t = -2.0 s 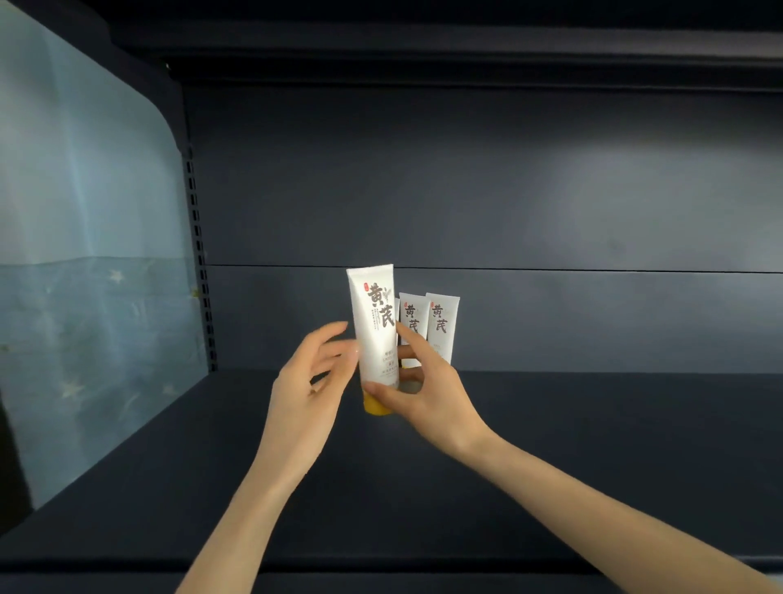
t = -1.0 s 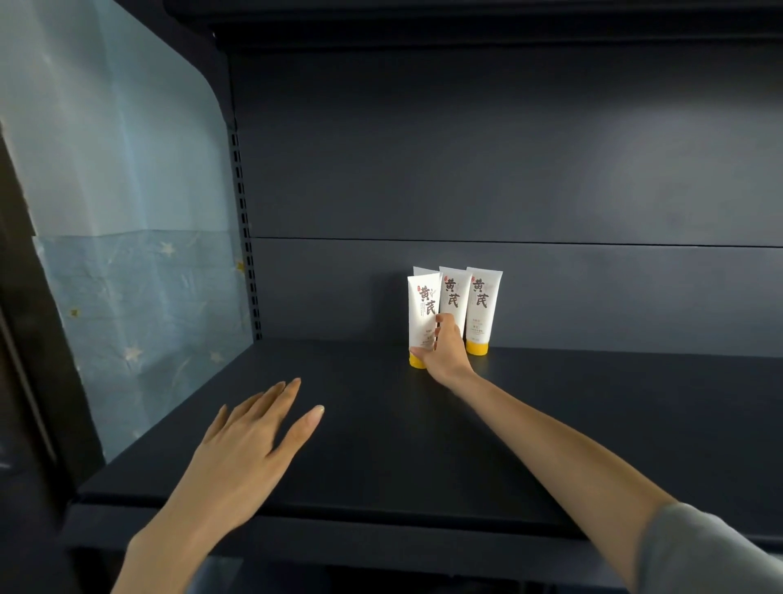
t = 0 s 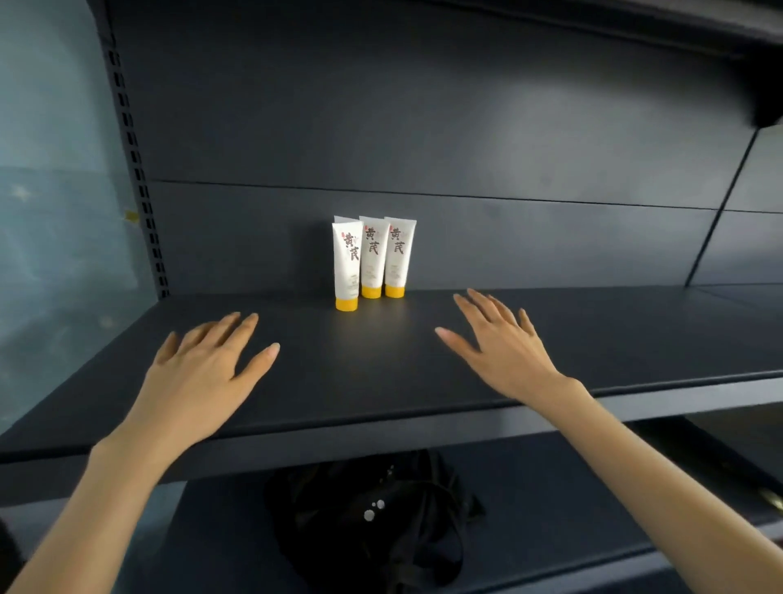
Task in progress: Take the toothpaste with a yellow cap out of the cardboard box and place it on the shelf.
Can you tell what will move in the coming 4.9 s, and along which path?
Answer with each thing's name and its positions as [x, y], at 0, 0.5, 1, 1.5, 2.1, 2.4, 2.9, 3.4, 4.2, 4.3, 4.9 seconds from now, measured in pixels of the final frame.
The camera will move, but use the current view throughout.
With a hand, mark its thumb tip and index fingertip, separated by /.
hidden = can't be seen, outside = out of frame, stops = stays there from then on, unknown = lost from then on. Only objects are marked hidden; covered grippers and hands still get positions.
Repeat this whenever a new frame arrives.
left hand: [273, 346]/[254, 306] [400, 386]/[367, 332] [691, 529]/[597, 431] outside/[742, 511] outside outside outside outside outside outside outside
right hand: [441, 330]/[457, 290] [645, 429]/[642, 366] outside outside outside outside outside outside outside outside outside

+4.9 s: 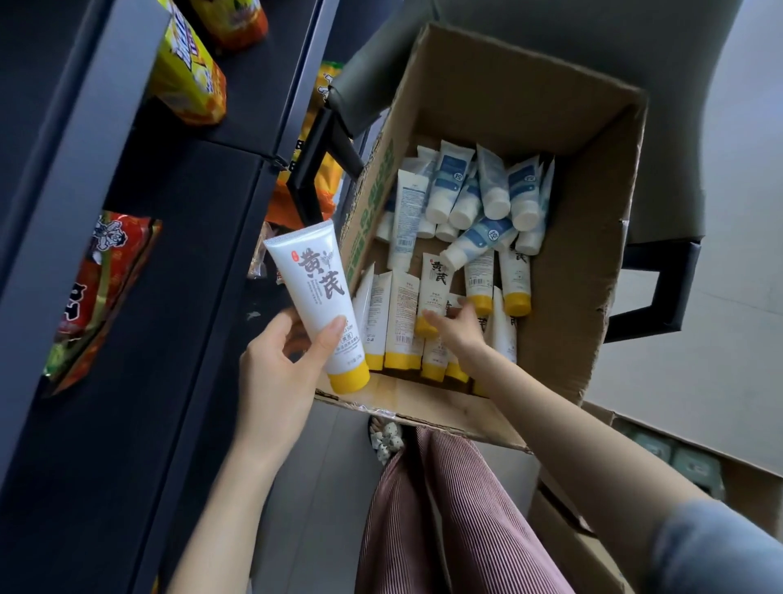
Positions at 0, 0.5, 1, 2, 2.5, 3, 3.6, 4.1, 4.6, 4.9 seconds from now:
white toothpaste tube with yellow cap: [321, 306] [304, 300] [283, 321] hidden hidden hidden hidden hidden hidden hidden
white toothpaste tube with yellow cap: [433, 294] [430, 296] [408, 306] hidden hidden hidden hidden hidden hidden hidden
left hand: [341, 321]/[333, 304] [323, 315]/[318, 302] [306, 334]/[293, 319] unknown
right hand: [422, 309]/[458, 296] [410, 311]/[432, 299] [406, 348]/[406, 310] unknown

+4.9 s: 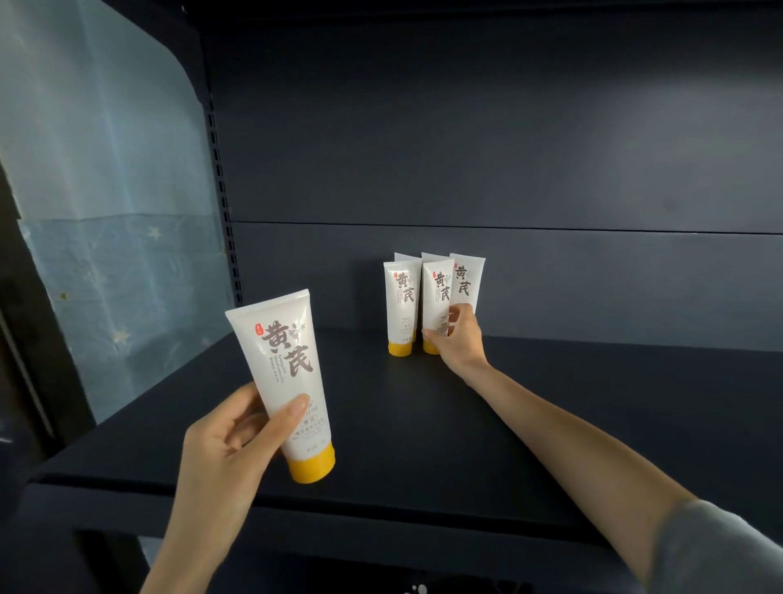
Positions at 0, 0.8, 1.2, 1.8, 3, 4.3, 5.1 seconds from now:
white toothpaste tube with yellow cap: [288, 385] [353, 343] [409, 358] [467, 302] [476, 310] [476, 310] hidden
left hand: [299, 415]/[294, 374] [371, 375]/[369, 337] [422, 395]/[406, 346] [345, 384]/[328, 331] [274, 415]/[271, 365] outside outside
right hand: [425, 329]/[447, 311] [421, 322]/[389, 334] [407, 397]/[400, 358] [447, 330]/[459, 307] [493, 332]/[513, 314] outside unknown

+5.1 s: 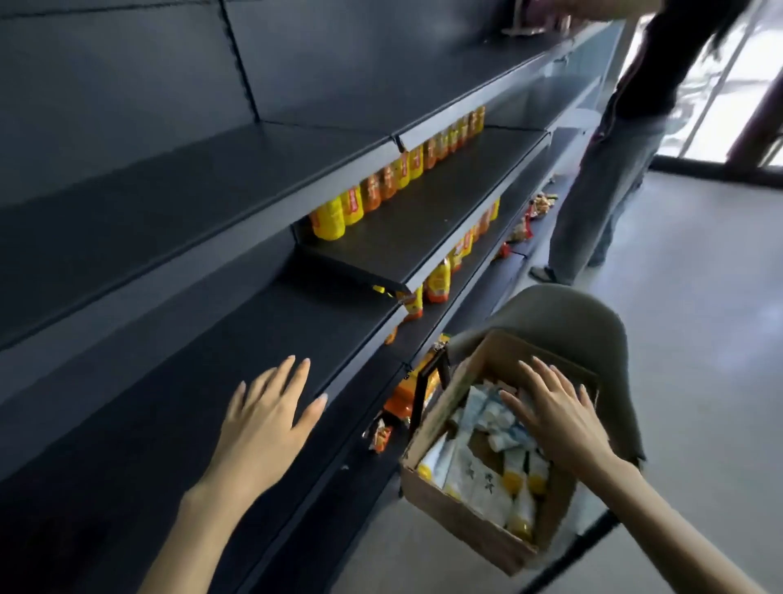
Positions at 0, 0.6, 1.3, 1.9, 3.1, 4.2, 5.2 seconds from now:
white toothpaste tube with yellow cap: [524, 509] [524, 509] [522, 493] [498, 477] [446, 401] [421, 416] [287, 377]
white toothpaste tube with yellow cap: [514, 469] [514, 469] [514, 469] [514, 469] [514, 469] [487, 477] [352, 393]
left hand: [320, 392]/[304, 348] [421, 400]/[412, 369] [445, 419]/[433, 388] [452, 435]/[447, 415] [450, 413]/[448, 408] [425, 430]/[421, 421] [306, 392]/[303, 369]
right hand: [503, 393]/[517, 355] [524, 450]/[546, 436] [504, 505]/[529, 505] [483, 486]/[490, 499] [487, 448]/[503, 449] [477, 474]/[496, 479] [354, 410]/[342, 384]

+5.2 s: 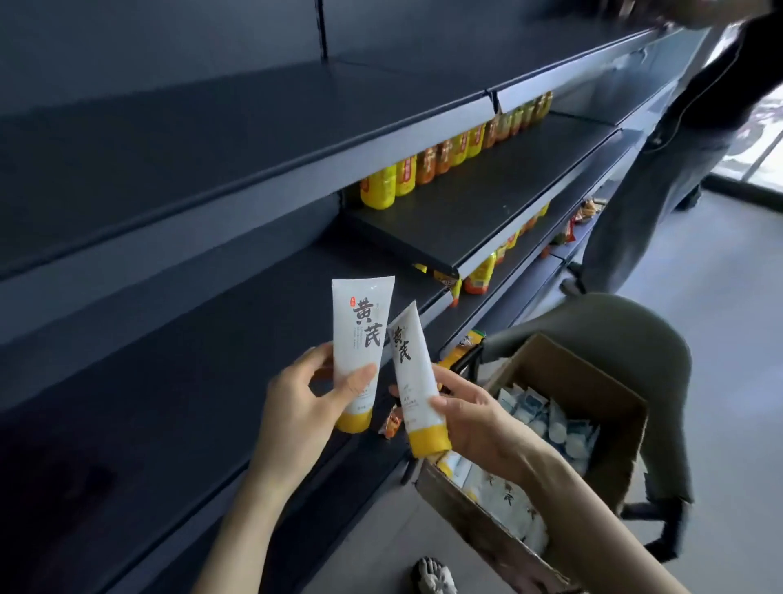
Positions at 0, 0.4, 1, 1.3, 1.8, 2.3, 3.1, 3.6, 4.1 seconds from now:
white toothpaste tube with yellow cap: [360, 353] [221, 393] hidden hidden hidden hidden hidden hidden hidden
white toothpaste tube with yellow cap: [417, 381] [337, 382] outside hidden hidden hidden hidden hidden hidden
left hand: [374, 373]/[367, 345] [253, 411]/[237, 359] unknown
right hand: [422, 402]/[400, 367] [350, 400]/[320, 354] [24, 452]/outside unknown

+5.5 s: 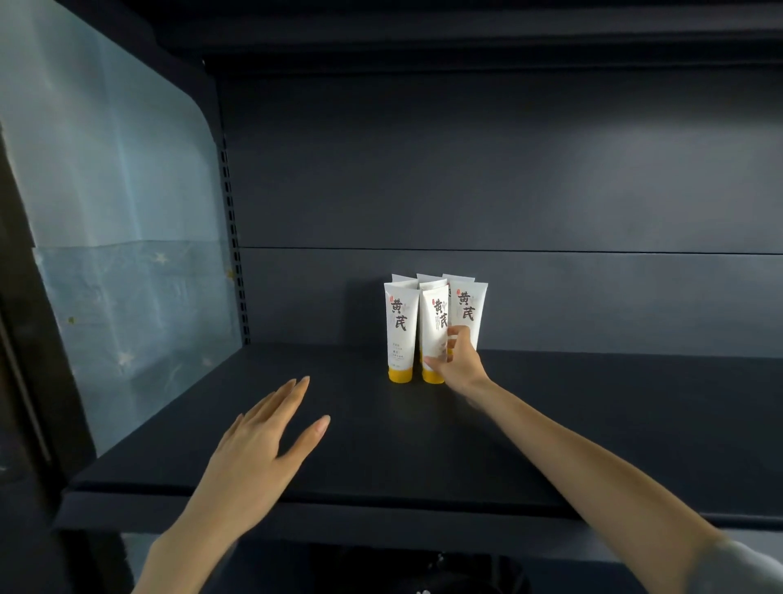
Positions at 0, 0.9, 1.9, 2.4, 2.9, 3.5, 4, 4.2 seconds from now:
left hand: [323, 420]/[306, 364] [326, 426]/[314, 370] outside/[695, 519] outside outside outside outside outside
right hand: [426, 360]/[444, 332] [498, 387]/[515, 349] outside outside unknown

